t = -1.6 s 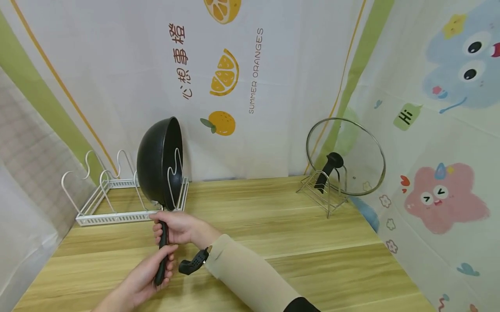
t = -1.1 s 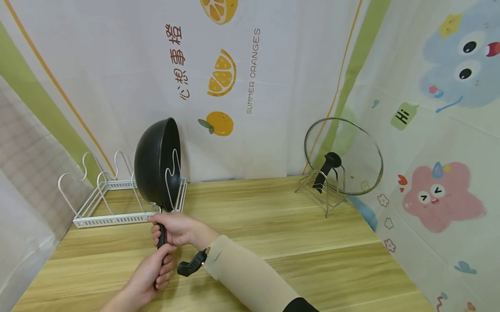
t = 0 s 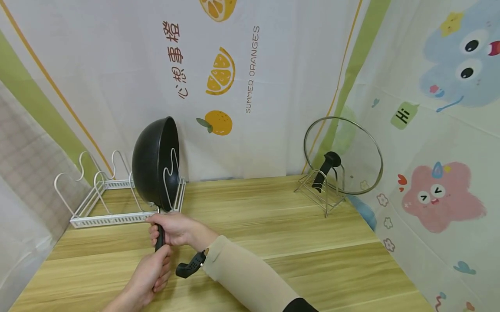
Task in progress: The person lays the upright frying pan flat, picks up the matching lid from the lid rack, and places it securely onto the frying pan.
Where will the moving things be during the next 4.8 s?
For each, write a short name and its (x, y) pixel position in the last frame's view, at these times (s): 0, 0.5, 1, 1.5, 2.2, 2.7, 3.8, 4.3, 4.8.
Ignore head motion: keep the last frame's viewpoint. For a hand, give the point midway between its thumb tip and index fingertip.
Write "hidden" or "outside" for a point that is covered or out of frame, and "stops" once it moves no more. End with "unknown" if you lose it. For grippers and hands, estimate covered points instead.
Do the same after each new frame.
black frying pan: (156, 164) (156, 163) (156, 163) (155, 162) (155, 160) (151, 153) (144, 145) (141, 140) (143, 135)
right hand: (145, 224) (145, 224) (145, 224) (143, 224) (143, 223) (140, 220) (135, 219) stops

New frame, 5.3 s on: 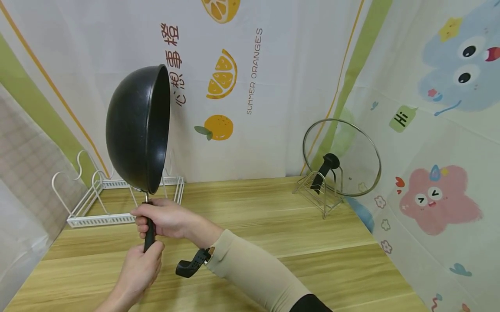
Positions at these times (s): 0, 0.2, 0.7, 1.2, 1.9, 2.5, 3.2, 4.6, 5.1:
black frying pan: (140, 130) (140, 129) (143, 126) (149, 128) (166, 133) (176, 136) (185, 139) (199, 139) (205, 140)
left hand: (152, 256) (152, 255) (154, 253) (157, 255) (160, 255) (160, 257) (162, 259) stops
right hand: (131, 218) (131, 217) (134, 214) (136, 214) (144, 213) (148, 215) (154, 215) (163, 207) (168, 203)

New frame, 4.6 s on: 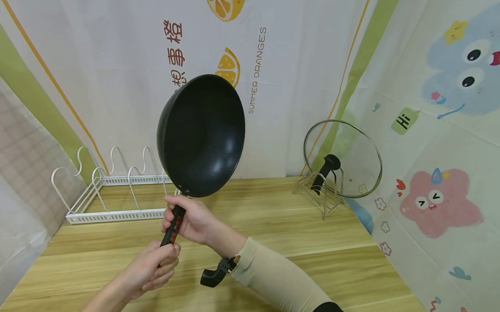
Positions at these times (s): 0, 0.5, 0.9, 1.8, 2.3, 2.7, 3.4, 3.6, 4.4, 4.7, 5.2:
black frying pan: (201, 137) (207, 138) (208, 141) (215, 145) (217, 151) (218, 155) (224, 161) (226, 164) (228, 169) (229, 172) (233, 177)
right hand: (164, 205) (169, 201) (171, 200) (177, 196) (178, 197) (179, 199) (182, 202) (183, 203) (183, 205) (184, 207) (186, 210)

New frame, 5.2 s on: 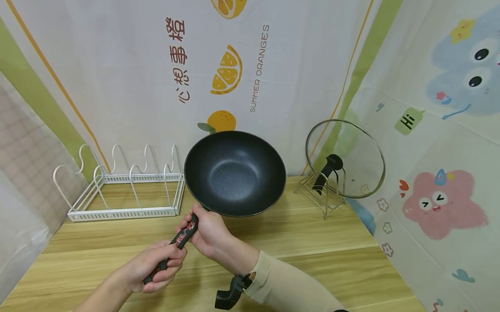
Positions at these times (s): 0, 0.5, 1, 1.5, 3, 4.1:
black frying pan: (234, 176) (236, 178) (238, 181) (239, 183) (239, 187) (238, 189)
left hand: (170, 260) (169, 260) (170, 260) (171, 257) (175, 257) (182, 254)
right hand: (187, 209) (188, 211) (190, 212) (192, 211) (194, 214) (197, 214)

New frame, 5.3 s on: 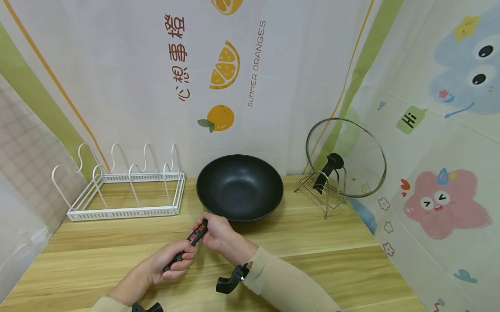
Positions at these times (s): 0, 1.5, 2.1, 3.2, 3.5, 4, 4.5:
left hand: (183, 254) (182, 247) (185, 246) (191, 235) stops
right hand: (199, 216) (197, 213) (198, 216) (241, 224) (266, 197) (281, 179) (276, 176)

